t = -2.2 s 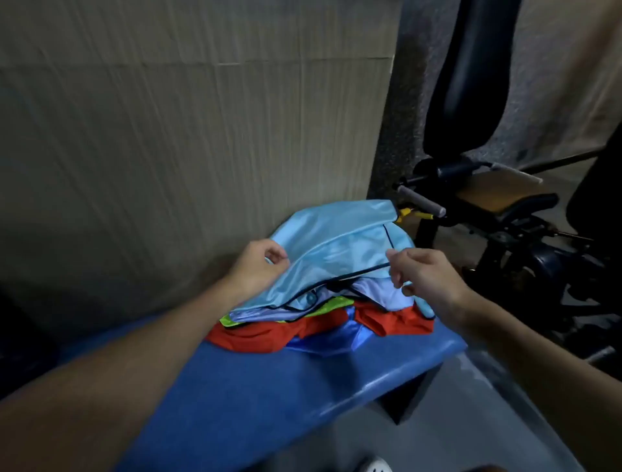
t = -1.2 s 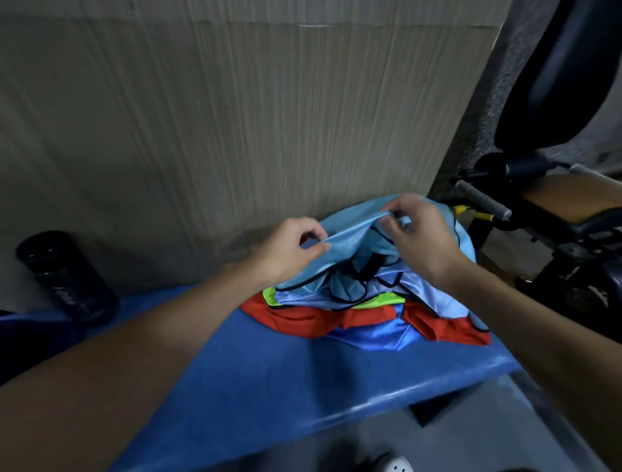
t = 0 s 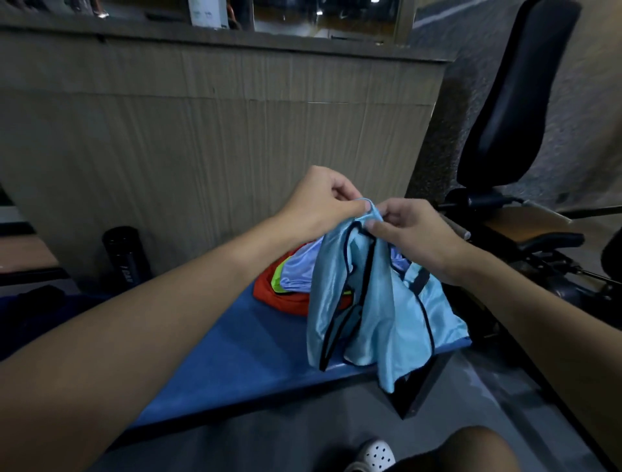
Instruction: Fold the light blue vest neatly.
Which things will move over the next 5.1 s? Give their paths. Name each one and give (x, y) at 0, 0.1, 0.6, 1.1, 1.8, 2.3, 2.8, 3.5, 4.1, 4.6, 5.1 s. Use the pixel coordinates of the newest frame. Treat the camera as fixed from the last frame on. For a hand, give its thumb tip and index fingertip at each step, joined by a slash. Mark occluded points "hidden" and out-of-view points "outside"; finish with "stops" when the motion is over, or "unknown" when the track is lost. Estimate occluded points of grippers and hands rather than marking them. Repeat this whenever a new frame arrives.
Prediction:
light blue vest with black trim: (381, 302) (379, 314) (362, 345) (341, 358) (350, 338) (332, 332) (331, 327) (340, 323) (326, 335) (332, 339) (317, 336)
left hand: (365, 206)/(360, 209) (363, 215)/(358, 213) (379, 208)/(367, 218) (371, 234)/(366, 221) (321, 204)/(345, 209) (343, 212)/(343, 210) (338, 174)/(305, 215) (335, 195)/(339, 180) (345, 179)/(351, 187) (342, 190)/(331, 198) (337, 171)/(317, 180)
right hand: (364, 223)/(362, 222) (375, 212)/(374, 218) (391, 220)/(393, 200) (385, 208)/(377, 215) (398, 199)/(388, 207) (394, 191)/(378, 197) (377, 190)/(377, 207) (382, 178)/(375, 184) (326, 216)/(357, 210) (342, 210)/(341, 228) (337, 217)/(344, 225)

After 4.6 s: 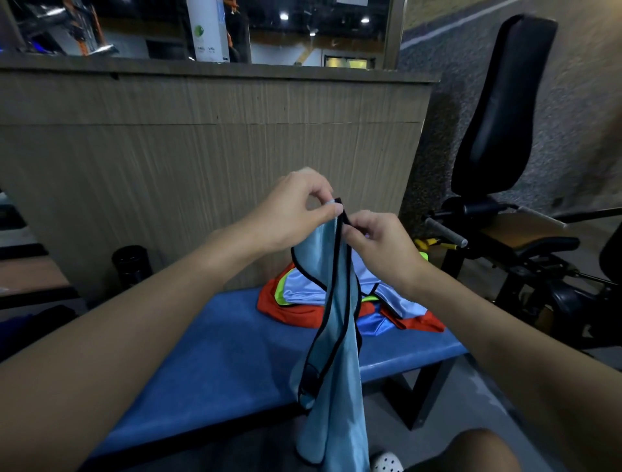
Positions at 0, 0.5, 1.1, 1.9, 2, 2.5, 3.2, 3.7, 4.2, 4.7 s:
light blue vest with black trim: (335, 346) (321, 343) (312, 341) (301, 364) (308, 363) (304, 342) (302, 363) (290, 368) (302, 362) (284, 365)
left hand: (339, 206)/(329, 213) (333, 189)/(316, 198) (299, 190)/(297, 201) (325, 274)/(317, 251) (322, 286)/(316, 273) (286, 251)/(283, 257) (325, 284)/(318, 287) (318, 292)/(322, 262) (307, 255)/(307, 259) (315, 226)/(300, 228)
right hand: (340, 224)/(340, 241) (335, 231)/(342, 238) (321, 275)/(321, 281) (324, 288)/(319, 295) (318, 283)/(316, 289) (332, 311)/(346, 312) (321, 291)/(332, 287) (328, 285)/(339, 281) (340, 285)/(330, 267) (323, 260)/(326, 264)

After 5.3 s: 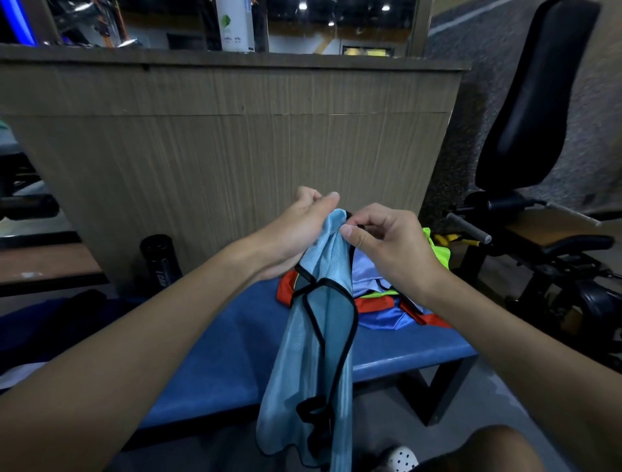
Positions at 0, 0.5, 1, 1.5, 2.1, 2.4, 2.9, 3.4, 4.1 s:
light blue vest with black trim: (313, 346) (317, 349) (349, 341) (352, 337) (330, 338) (331, 342) (324, 341) (342, 346) (347, 345)
left hand: (338, 193)/(329, 206) (357, 221)/(330, 208) (317, 238)/(320, 238) (323, 239)/(321, 239) (317, 233)/(315, 231) (314, 230)/(316, 230) (317, 240)/(322, 230) (315, 255)/(320, 236) (322, 252)/(327, 229)
right hand: (341, 230)/(340, 231) (347, 224)/(351, 231) (360, 221)/(368, 231) (360, 221)/(374, 230) (363, 233)/(373, 245) (374, 228)/(375, 244) (359, 254)/(359, 258) (360, 248)/(368, 250) (365, 248)/(378, 245)

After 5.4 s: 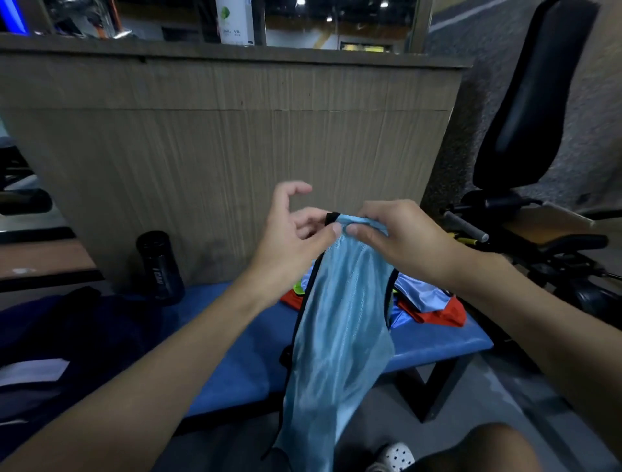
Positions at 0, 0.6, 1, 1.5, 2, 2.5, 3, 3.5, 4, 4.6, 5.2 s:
light blue vest with black trim: (335, 341) (336, 333) (335, 326) (278, 289) (295, 271) (351, 293) (339, 298) (332, 294) (308, 304) stops
left hand: (339, 228)/(319, 196) (329, 245)/(336, 248) (318, 271)/(308, 301) (269, 224)/(251, 249) (329, 207)/(306, 216) (366, 251)/(356, 258) (345, 252)/(342, 257) (228, 313)/(229, 308) (223, 321)/(224, 308) (223, 315)/(227, 316) (238, 314)/(241, 305)
right hand: (345, 225)/(360, 236) (343, 212)/(374, 226) (361, 192)/(376, 210) (373, 194)/(380, 213) (403, 214)/(402, 223) (409, 244)/(418, 244) (395, 250)/(406, 237) (274, 299)/(271, 296) (246, 318)/(242, 303) (275, 329)/(278, 336) (246, 312)/(239, 293)

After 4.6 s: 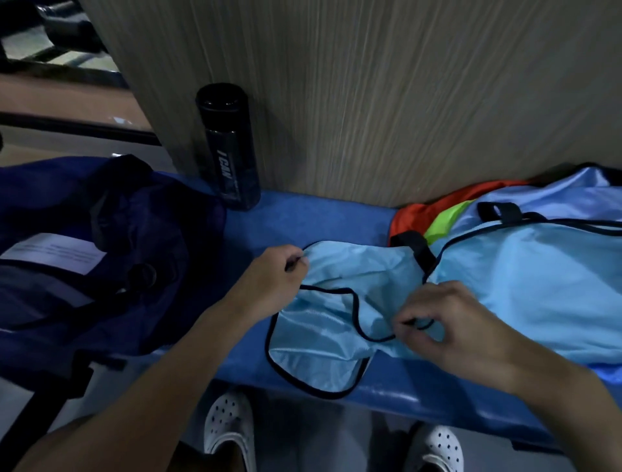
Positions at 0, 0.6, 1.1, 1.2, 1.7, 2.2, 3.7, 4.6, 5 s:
light blue vest with black trim: (476, 292) (460, 291) (459, 293) (460, 293) (461, 291) (463, 290) (461, 291) (472, 292) (477, 287)
left hand: (307, 258)/(312, 260) (332, 270)/(341, 256) (313, 274)/(309, 282) (307, 268)/(311, 269) (312, 246)/(322, 244) (302, 242)/(303, 238) (325, 265)/(331, 263) (329, 228)/(331, 224) (333, 234)/(354, 225)
right hand: (394, 324)/(393, 334) (341, 263)/(338, 227) (357, 283)/(348, 262) (358, 285)/(348, 267) (349, 281)/(341, 262) (345, 281)/(341, 273) (351, 284)/(358, 286) (369, 274)/(373, 277) (374, 245)/(384, 251)

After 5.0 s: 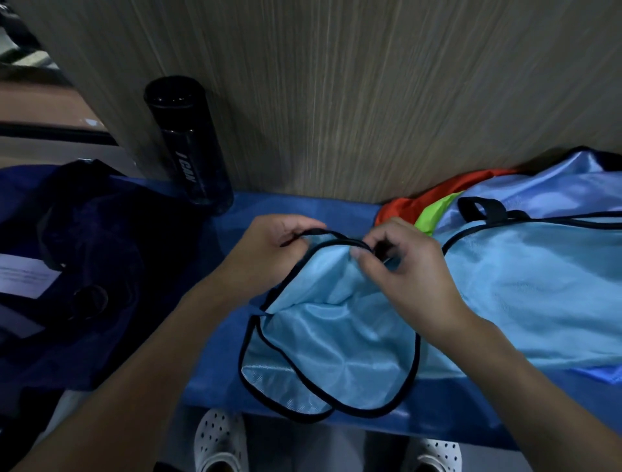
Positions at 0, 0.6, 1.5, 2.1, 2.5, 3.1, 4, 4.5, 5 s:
light blue vest with black trim: (466, 292) (459, 296) (491, 305) (489, 309) (515, 313) (508, 313) (508, 311) (503, 315) (503, 319)
left hand: (309, 239)/(332, 228) (336, 241)/(330, 243) (340, 258)/(337, 270) (343, 262)/(337, 276) (364, 286)/(363, 297) (364, 307)/(367, 292) (256, 246)/(274, 235) (262, 261)/(233, 286) (258, 257)/(254, 258)
right hand: (354, 250)/(365, 256) (342, 246)/(360, 252) (379, 393)/(380, 393) (386, 376)/(387, 379) (397, 290)/(396, 301) (372, 290)/(371, 287) (417, 253)/(415, 249) (379, 331)/(365, 325) (372, 320)/(360, 322)

